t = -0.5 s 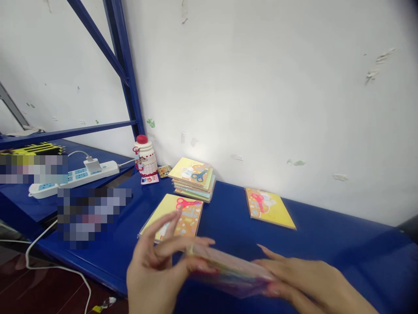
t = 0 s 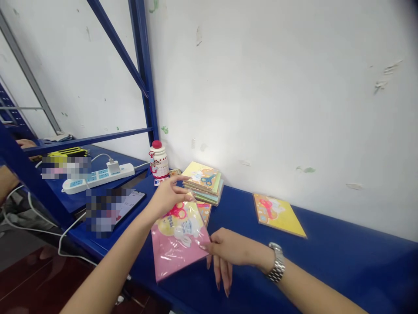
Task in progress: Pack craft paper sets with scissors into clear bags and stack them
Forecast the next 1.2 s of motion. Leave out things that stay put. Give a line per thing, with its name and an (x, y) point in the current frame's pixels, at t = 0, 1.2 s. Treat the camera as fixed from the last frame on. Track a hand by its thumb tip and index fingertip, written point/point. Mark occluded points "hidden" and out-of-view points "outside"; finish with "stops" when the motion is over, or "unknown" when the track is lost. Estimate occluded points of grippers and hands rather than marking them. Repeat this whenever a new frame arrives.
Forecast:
pink craft paper pack in clear bag: (180, 237) (184, 219)
left hand: (196, 198)/(191, 180) (197, 238)/(198, 217)
right hand: (197, 246)/(211, 268) (264, 214)/(263, 203)

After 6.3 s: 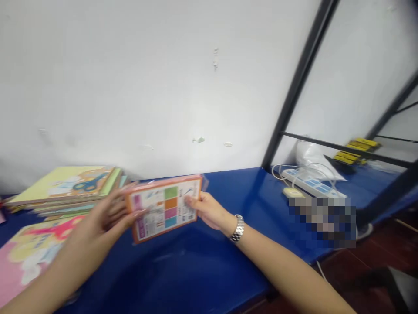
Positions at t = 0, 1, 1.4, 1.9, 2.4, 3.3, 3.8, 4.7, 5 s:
yellow craft paper set with orange back: (165, 208) (192, 194) (200, 185) (181, 194) (141, 242) (138, 225) (151, 236) (160, 237) (134, 238)
clear plastic bag: (163, 207) (118, 203) (132, 204) (103, 212) stops
right hand: (184, 200)/(175, 200) (198, 182)/(193, 187) (205, 176)/(205, 179) (193, 206)/(184, 191) (154, 279)/(162, 206) (184, 217)/(172, 194) (169, 231)/(194, 187) (169, 227)/(185, 193) (158, 265)/(150, 235)

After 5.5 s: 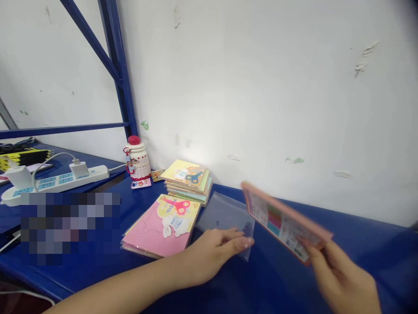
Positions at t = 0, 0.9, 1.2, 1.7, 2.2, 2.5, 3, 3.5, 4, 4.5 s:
yellow craft paper set with orange back: (284, 223) (295, 215) (294, 215) (308, 212) (285, 226) (288, 227) (291, 247) (276, 239) (270, 235) (270, 231)
clear plastic bag: (225, 222) (251, 236) (252, 235) (231, 201) (232, 211) (228, 203) (231, 219) (238, 202) (227, 198) (227, 194)
left hand: (250, 240)/(248, 230) (247, 270)/(251, 237) (245, 260)/(255, 245) (208, 179)/(219, 184) (214, 186)/(221, 191) (218, 189)/(219, 180) (218, 196)/(222, 189) (218, 196)/(238, 196) (240, 224)/(255, 229) (236, 219)/(252, 229)
right hand: (303, 242)/(299, 228) (310, 224)/(303, 215) (310, 224)/(302, 216) (326, 217)/(319, 209) (306, 224)/(294, 220) (306, 224)/(294, 221) (303, 233)/(293, 235) (288, 233)/(277, 235) (287, 230)/(276, 228) (290, 231)/(278, 227)

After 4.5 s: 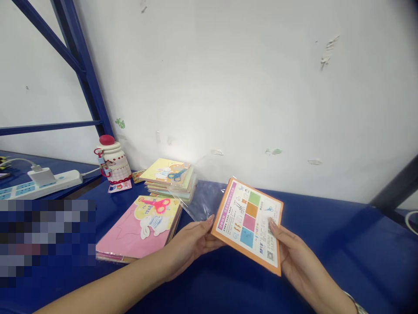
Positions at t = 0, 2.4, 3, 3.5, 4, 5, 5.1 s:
yellow craft paper set with orange back: (250, 223) (223, 208) (229, 217) (223, 222) (253, 252) (241, 249) (242, 250)
clear plastic bag: (202, 192) (223, 206) (229, 217) (226, 225) (254, 252) (245, 250) (246, 251)
right hand: (267, 221)/(257, 218) (260, 262)/(245, 255) (263, 265)/(252, 256) (261, 241)/(248, 229) (299, 271)/(284, 252) (280, 236)/(254, 221) (282, 240)/(254, 223)

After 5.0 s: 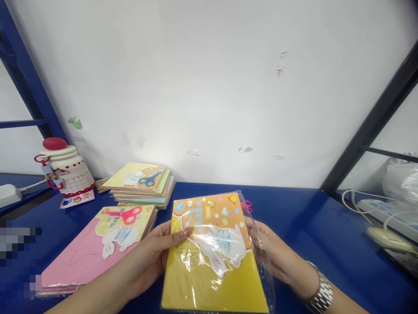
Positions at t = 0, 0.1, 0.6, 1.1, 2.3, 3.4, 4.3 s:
yellow craft paper set with orange back: (212, 250) (213, 251) (203, 241) (196, 234) (195, 234) (204, 251) (204, 247)
clear plastic bag: (216, 250) (217, 251) (207, 241) (198, 234) (198, 234) (207, 251) (208, 247)
small pink scissors: (246, 207) (246, 207) (246, 207) (243, 204) (242, 206) (220, 217) (215, 218)
left hand: (193, 231)/(201, 225) (194, 232)/(202, 225) (189, 222)/(195, 215) (186, 217)/(191, 213) (183, 218)/(186, 216) (191, 229)/(195, 226) (190, 226)/(195, 224)
right hand: (247, 230)/(225, 219) (248, 234)/(225, 221) (241, 219)/(234, 213) (245, 201)/(245, 198) (243, 192)/(248, 207) (234, 203)/(232, 218) (235, 205)/(227, 222)

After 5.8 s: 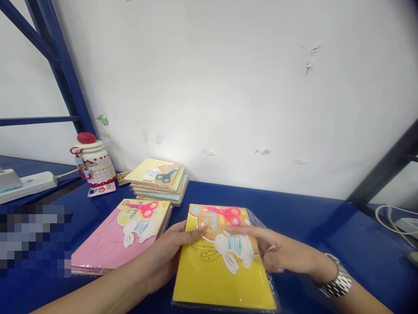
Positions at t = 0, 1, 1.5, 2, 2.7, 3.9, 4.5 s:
yellow craft paper set with orange back: (222, 254) (225, 284) (231, 246) (223, 279) (223, 291) (226, 302) (220, 239)
clear plastic bag: (225, 254) (231, 284) (231, 244) (223, 278) (223, 291) (226, 302) (220, 239)
small pink scissors: (225, 215) (256, 259) hidden hidden hidden hidden (231, 239)
right hand: (261, 264)/(227, 230) (254, 268)/(229, 229) (248, 221)/(236, 221) (248, 237)/(232, 209) (247, 257)/(234, 254) (257, 275)/(235, 264) (278, 259)/(241, 242)

